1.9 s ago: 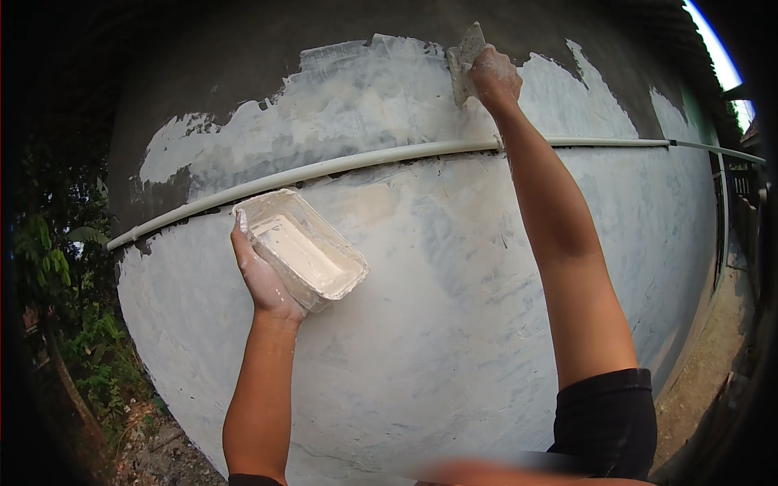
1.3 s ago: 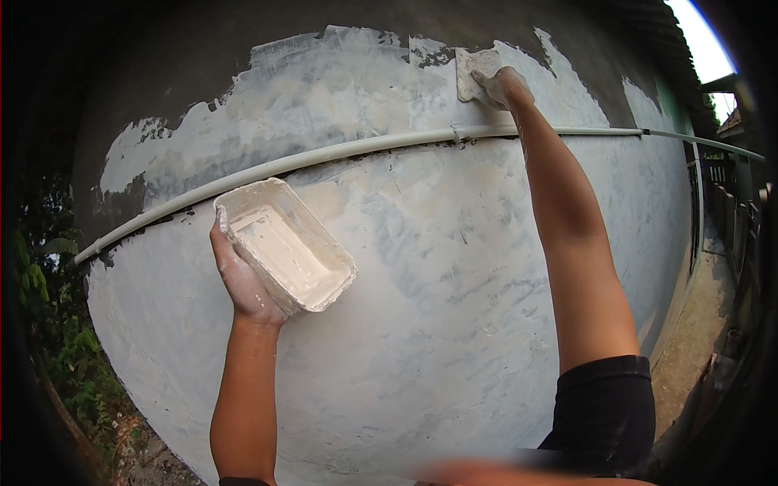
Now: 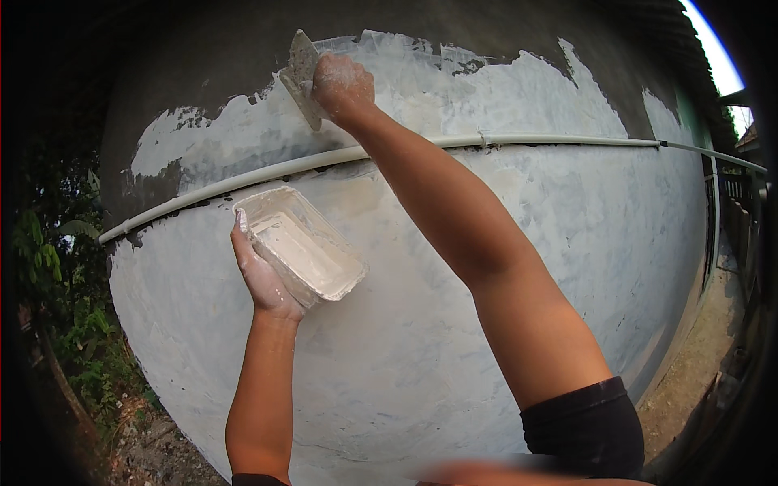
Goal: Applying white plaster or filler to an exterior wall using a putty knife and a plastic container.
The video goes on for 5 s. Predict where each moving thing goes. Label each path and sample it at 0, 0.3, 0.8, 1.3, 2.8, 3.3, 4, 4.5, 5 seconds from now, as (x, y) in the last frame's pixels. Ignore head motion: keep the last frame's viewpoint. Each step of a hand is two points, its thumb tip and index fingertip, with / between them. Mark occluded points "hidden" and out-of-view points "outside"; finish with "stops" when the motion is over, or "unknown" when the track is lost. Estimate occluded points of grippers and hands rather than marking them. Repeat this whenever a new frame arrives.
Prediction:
plaster-coated rectangular plastic container: (298, 245) (288, 253) (243, 338) (242, 452) outside outside outside outside outside
wide flat putty knife: (304, 80) (380, 81) (430, 124) (286, 399) (254, 445) (237, 463) outside outside (226, 469)
left hand: (237, 217)/(278, 197) (225, 232)/(260, 209) (184, 326)/(211, 302) (192, 456)/(205, 428) outside/(191, 482) outside outside/(200, 484) outside/(194, 485) outside
right hand: (326, 86)/(332, 73) (396, 89)/(401, 82) (441, 138)/(452, 121) (307, 400)/(289, 383) (264, 441)/(266, 443) (229, 448)/(231, 445) outside/(208, 483) (215, 485)/(211, 481) (222, 457)/(218, 456)

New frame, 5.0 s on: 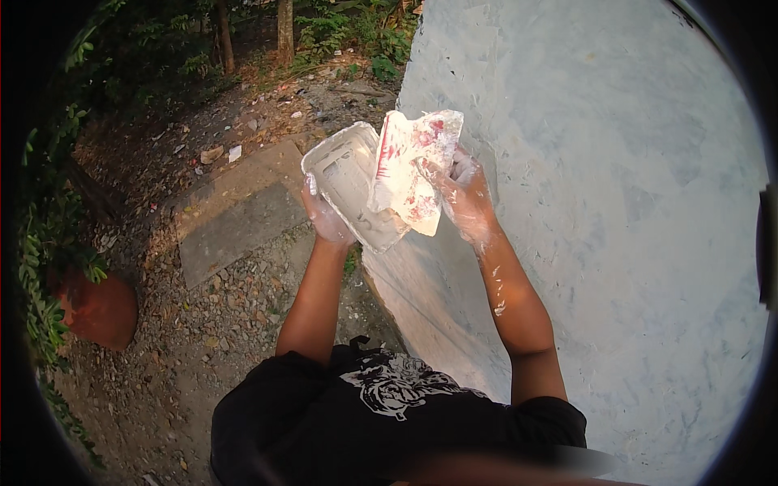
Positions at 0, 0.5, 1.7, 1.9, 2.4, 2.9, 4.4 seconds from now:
plaster-coated rectangular plastic container: (353, 186) (343, 182) (481, 27) (506, 12) (480, 49) (441, 34) (474, 50)
wide flat putty knife: (413, 169) (404, 192) outside outside hidden hidden hidden
left hand: (301, 174)/(341, 145) (299, 174)/(334, 144) outside outside outside/(474, 2) outside outside/(475, 3)
right hand: (427, 158)/(420, 152) (411, 184)/(408, 176) (564, 13)/outside outside outside unknown

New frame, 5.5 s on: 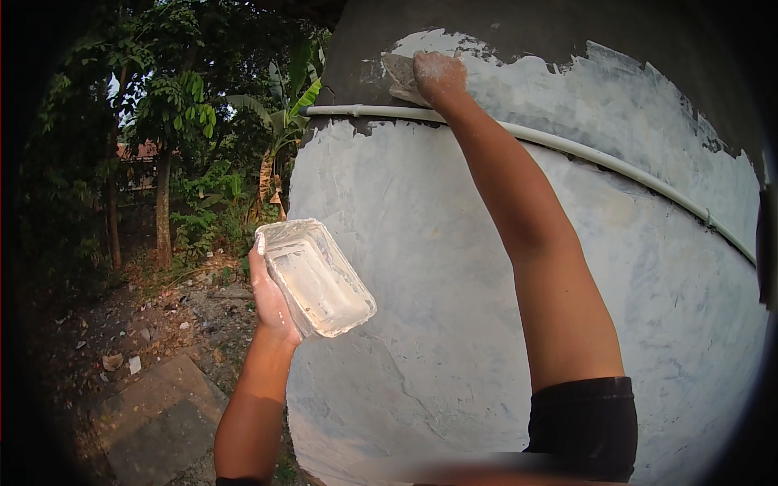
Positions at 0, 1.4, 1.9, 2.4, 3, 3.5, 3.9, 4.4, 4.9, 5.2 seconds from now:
plaster-coated rectangular plastic container: (315, 277) (308, 278) (329, 251) (322, 259) (374, 245) (394, 246) (407, 245) (463, 239) (468, 230) (465, 229)
wide flat putty knife: (407, 77) (424, 60) (401, 47) (432, 33) (570, 55) (591, 64) (568, 20) (593, 56) (541, 55) (623, 69)
left hand: (258, 240)/(303, 226) (251, 244)/(297, 230) (268, 213)/(316, 202) (269, 218)/(315, 209) (315, 198)/(362, 190) (337, 196)/(387, 191) (350, 194)/(401, 190) (422, 186)/(464, 190) (426, 177)/(469, 181) (423, 181)/(466, 183)
right hand: (426, 66)/(426, 61) (435, 62)/(438, 57) (425, 51)/(425, 46) (439, 44)/(444, 40) (579, 55)/(583, 52) (607, 66)/(611, 61) (589, 35)/(588, 23) (610, 54)/(614, 52) (563, 51)/(566, 49) (628, 64)/(631, 64)

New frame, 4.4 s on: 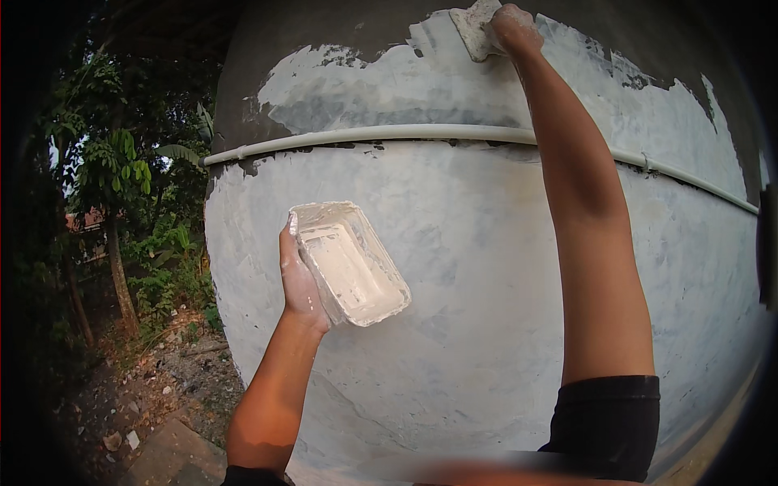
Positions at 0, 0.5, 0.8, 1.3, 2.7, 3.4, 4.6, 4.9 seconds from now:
plaster-coated rectangular plastic container: (348, 264) (351, 253) (353, 251) (352, 247) (360, 250) (377, 237) (381, 244) (379, 245)
wide flat putty knife: (479, 29) (416, 44) (511, 31) (462, 41) (435, 58) (481, 37) (547, 29) (403, 40)
left hand: (291, 221)/(340, 212) (294, 210)/(344, 201) (297, 213)/(345, 203) (298, 208)/(343, 203) (304, 207)/(350, 208) (319, 194)/(364, 189) (325, 203)/(368, 194) unknown
right hand: (496, 21)/(503, 18) (438, 32)/(443, 30) (515, 25)/(520, 24) (479, 38)/(485, 35) (454, 51)/(459, 47) (495, 36)/(501, 34) (558, 45)/(567, 38) (425, 40)/(433, 34)

